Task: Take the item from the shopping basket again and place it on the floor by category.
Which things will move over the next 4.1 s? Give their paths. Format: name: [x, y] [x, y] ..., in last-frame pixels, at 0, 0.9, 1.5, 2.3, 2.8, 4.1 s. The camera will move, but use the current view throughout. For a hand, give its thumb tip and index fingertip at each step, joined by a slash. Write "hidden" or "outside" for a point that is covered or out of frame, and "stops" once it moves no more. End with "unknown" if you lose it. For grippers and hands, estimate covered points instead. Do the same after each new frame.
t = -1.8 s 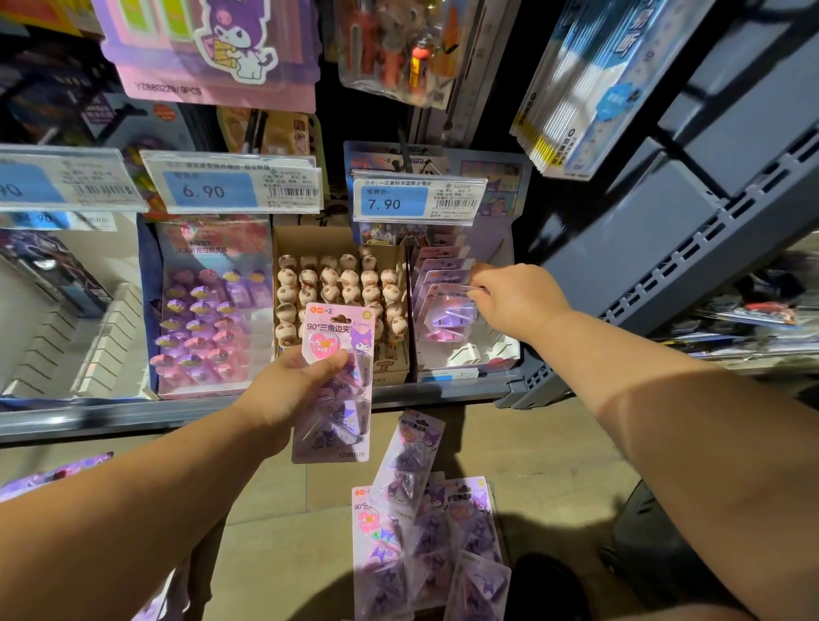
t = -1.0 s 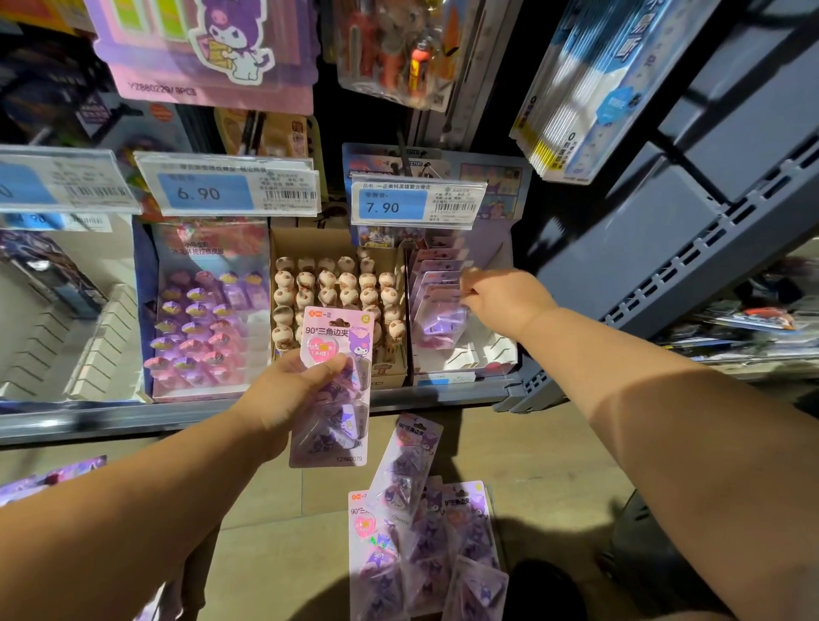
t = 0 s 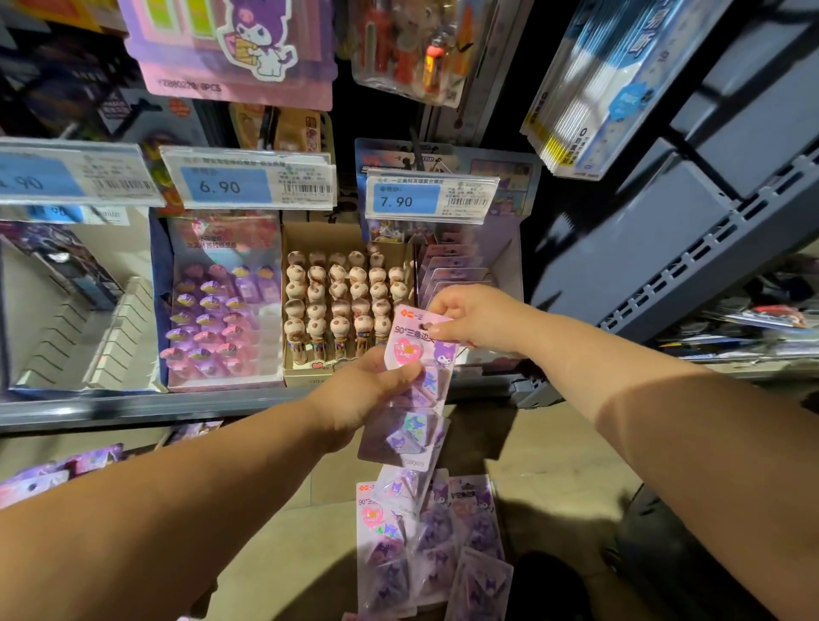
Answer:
pink corner clip pack: [409, 388] [468, 300] [461, 314] [457, 319] [458, 326] [457, 329]
left hand: [419, 369]/[423, 366] [426, 244]/[399, 240] [417, 178]/[419, 166] [414, 182]/[417, 165] [413, 181]/[416, 165] [392, 422]/[410, 388]
right hand: [426, 331]/[424, 322] [496, 262]/[497, 271] [494, 280]/[493, 282] [495, 288]/[490, 284] [506, 293]/[490, 290] [465, 455]/[482, 461]

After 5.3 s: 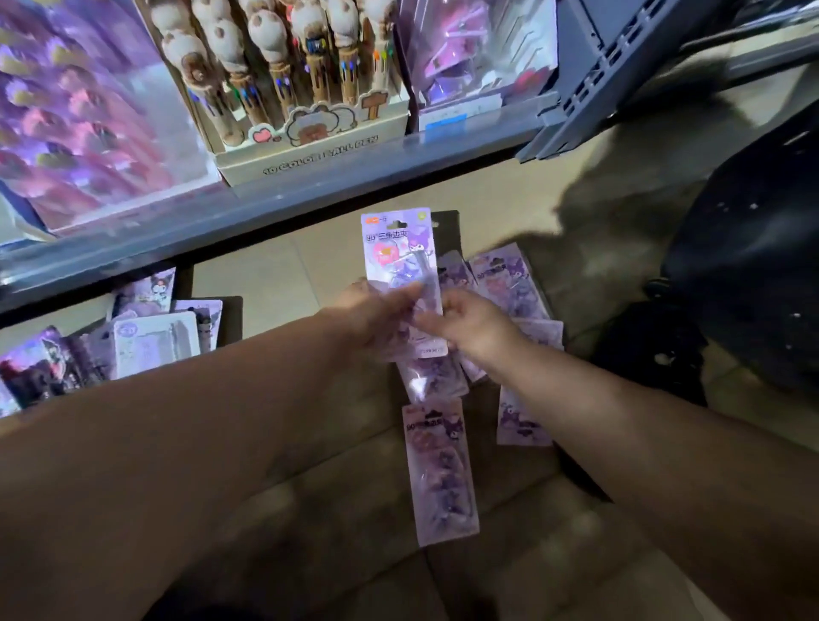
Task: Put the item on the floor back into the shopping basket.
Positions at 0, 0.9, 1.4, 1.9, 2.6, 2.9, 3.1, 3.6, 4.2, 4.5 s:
pink corner clip pack: [403, 282] [352, 402] [360, 412] [363, 423] [380, 392] [376, 379] [384, 375] [381, 358] [337, 257] [278, 191]
pink corner clip pack: [440, 470] [443, 503] [448, 509] [453, 509] [420, 418] [403, 406] [414, 400] [413, 386] [377, 279] [336, 225]
pink corner clip pack: [527, 391] [527, 391] [527, 391] [527, 391] [527, 391] [527, 391] [527, 391] [528, 381] [492, 236] [526, 90]
left hand: [423, 299]/[410, 313] [374, 420]/[354, 393] [380, 430]/[357, 405] [383, 440]/[362, 414] [412, 407]/[398, 395] [416, 432]/[417, 392] [431, 430]/[421, 386] [429, 409]/[419, 374] [409, 300]/[403, 290] [390, 262]/[381, 220]
right hand: [413, 313]/[422, 317] [421, 486]/[459, 457] [434, 484]/[462, 448] [435, 486]/[467, 457] [419, 399]/[451, 399] [437, 363]/[444, 383] [502, 352]/[498, 361] [502, 375]/[557, 378] [469, 278]/[497, 211] [570, 169]/[489, 50]

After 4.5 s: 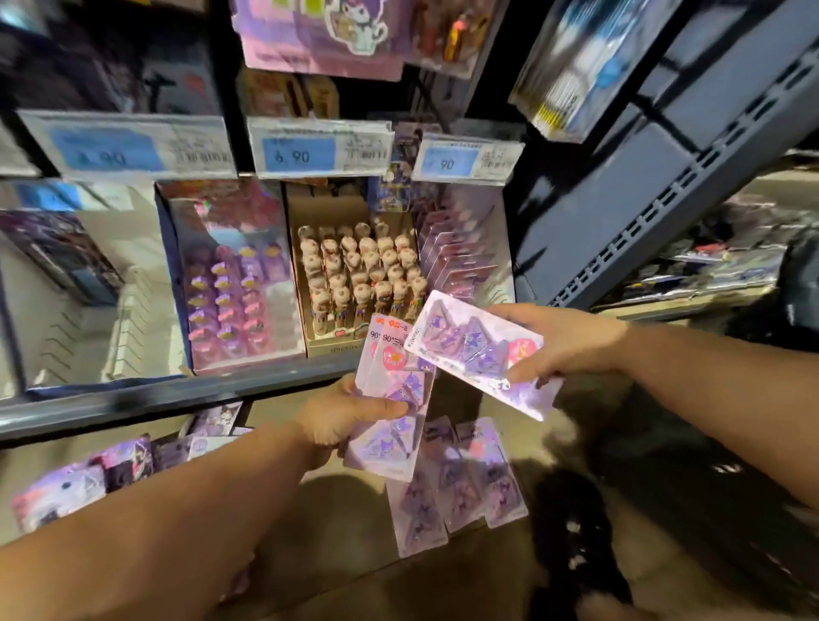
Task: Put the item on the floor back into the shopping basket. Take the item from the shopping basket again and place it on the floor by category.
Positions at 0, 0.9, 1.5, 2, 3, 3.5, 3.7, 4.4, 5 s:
pink corner clip pack: [367, 378] [420, 302] [428, 258] [432, 246] [451, 230] [420, 239] [418, 239] [426, 234] hidden
pink corner clip pack: [395, 399] [450, 321] [458, 276] [463, 263] [478, 251] [453, 260] [450, 258] [456, 252] [454, 251]
pink corner clip pack: [484, 353] [574, 249] [528, 193] [505, 196] [503, 203] [494, 203] [492, 202] [490, 202] [488, 208]
left hand: [416, 420]/[408, 394] [483, 339]/[450, 318] [489, 290]/[461, 279] [484, 267]/[462, 260] [515, 268]/[465, 261] [474, 267]/[445, 263] [466, 266]/[449, 263] [482, 261]/[455, 265] [475, 267]/[461, 263]
right hand: [505, 386]/[470, 328] [565, 225]/[571, 225] [545, 178]/[533, 183] [520, 188]/[501, 184] [516, 185]/[497, 189] [489, 182]/[483, 183] [488, 179]/[482, 184] [489, 180]/[483, 184] [497, 183]/[480, 186]

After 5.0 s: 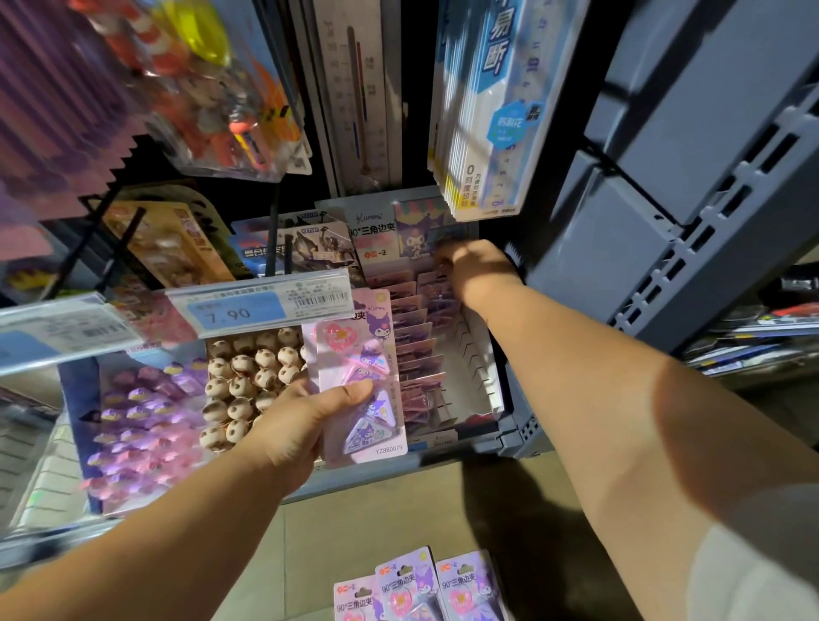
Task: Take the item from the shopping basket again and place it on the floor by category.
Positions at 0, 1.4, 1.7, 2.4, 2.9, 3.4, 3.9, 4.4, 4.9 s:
pink corner clip pack: hidden [360, 401] [347, 407] [359, 393] [366, 392] [366, 388] [364, 386] [360, 381] [398, 388]
pink corner clip pack: [358, 378] [438, 374] [479, 335] [450, 285] [445, 303] [444, 296] [445, 303] [439, 305] hidden
left hand: [380, 402]/[379, 386] [401, 409]/[399, 411] [363, 399]/[361, 401] [376, 394]/[380, 388] [381, 396]/[388, 390] [376, 395]/[388, 391] [372, 391]/[383, 385] [371, 387]/[380, 381] [415, 394]/[409, 390]
right hand: [456, 257]/[441, 260] [438, 307]/[441, 300] [459, 274]/[448, 252] [476, 248]/[467, 247] [455, 271]/[468, 284] [478, 272]/[462, 273] [447, 273]/[450, 286] [428, 278]/[438, 284] [401, 318]/[400, 307]

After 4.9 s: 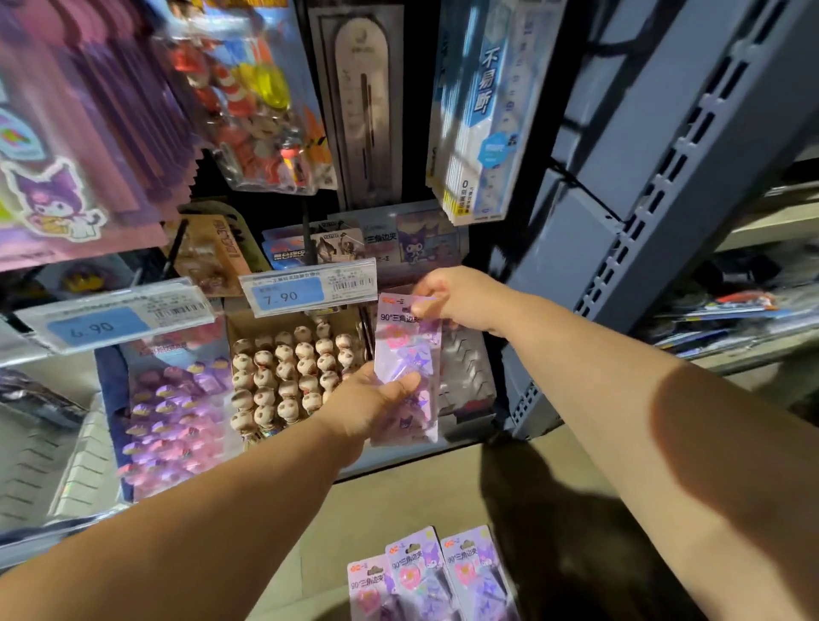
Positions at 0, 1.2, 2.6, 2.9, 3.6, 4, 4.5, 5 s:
pink corner clip pack: [407, 369] [461, 313] [446, 305] [442, 304] [441, 300] [441, 304] [438, 314] [444, 318]
left hand: [423, 370]/[416, 373] [402, 359]/[400, 358] [401, 363]/[401, 365] stops
right hand: [408, 309]/[406, 301] [471, 278]/[464, 277] [459, 278]/[457, 286] [459, 278]/[453, 285] [471, 276]/[461, 273] [464, 274]/[458, 281] [453, 288]/[446, 285] [460, 296]/[457, 294]

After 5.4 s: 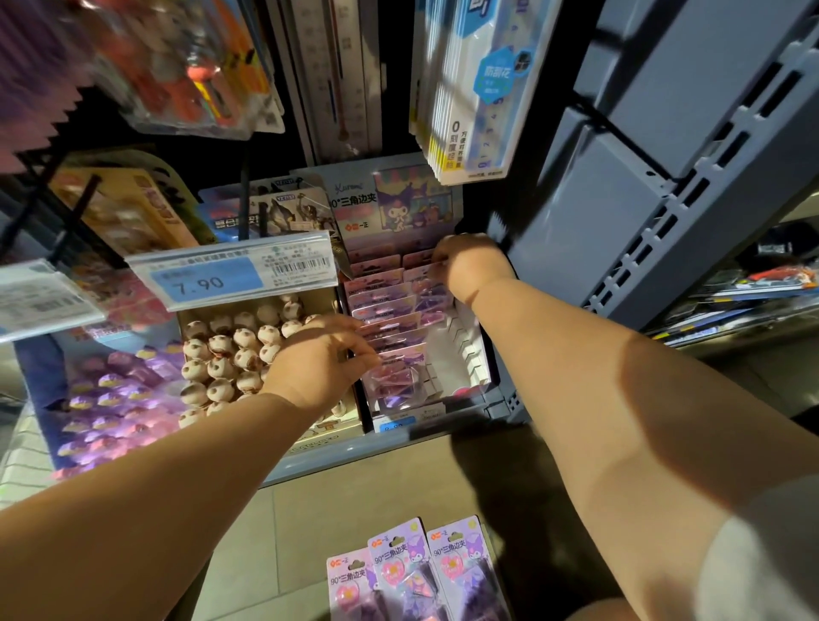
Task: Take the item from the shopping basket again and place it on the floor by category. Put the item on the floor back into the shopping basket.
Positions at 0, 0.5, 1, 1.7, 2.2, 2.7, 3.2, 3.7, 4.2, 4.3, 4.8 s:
pink corner clip pack: [466, 572] [466, 572] [466, 572] [477, 595] [451, 573] [339, 584] [315, 588] [298, 579] [255, 602] hidden hidden
pink corner clip pack: [407, 574] [407, 574] [407, 574] [407, 574] [407, 574] [407, 574] [411, 593] [350, 568] [292, 585] [277, 587] [260, 610]
pink corner clip pack: [354, 588] [354, 588] [354, 588] [354, 588] [354, 588] [354, 588] [354, 588] [354, 588] [354, 588] [354, 588] outside
left hand: [377, 351]/[376, 352] [375, 359]/[376, 358] [365, 568]/[363, 529] outside outside [329, 618]/[326, 614] outside/[302, 613] [299, 615]/[296, 607] [262, 603]/[292, 594] [267, 616]/[292, 588] outside/[280, 604]
right hand: [446, 264]/[442, 259] [446, 296]/[457, 302] [450, 586]/[469, 592] outside/[502, 596] [433, 607]/[473, 575] [357, 598]/[392, 554] outside/[440, 594] [329, 600]/[367, 550] [276, 607]/[315, 559] [277, 605]/[310, 557] outside/[396, 594]

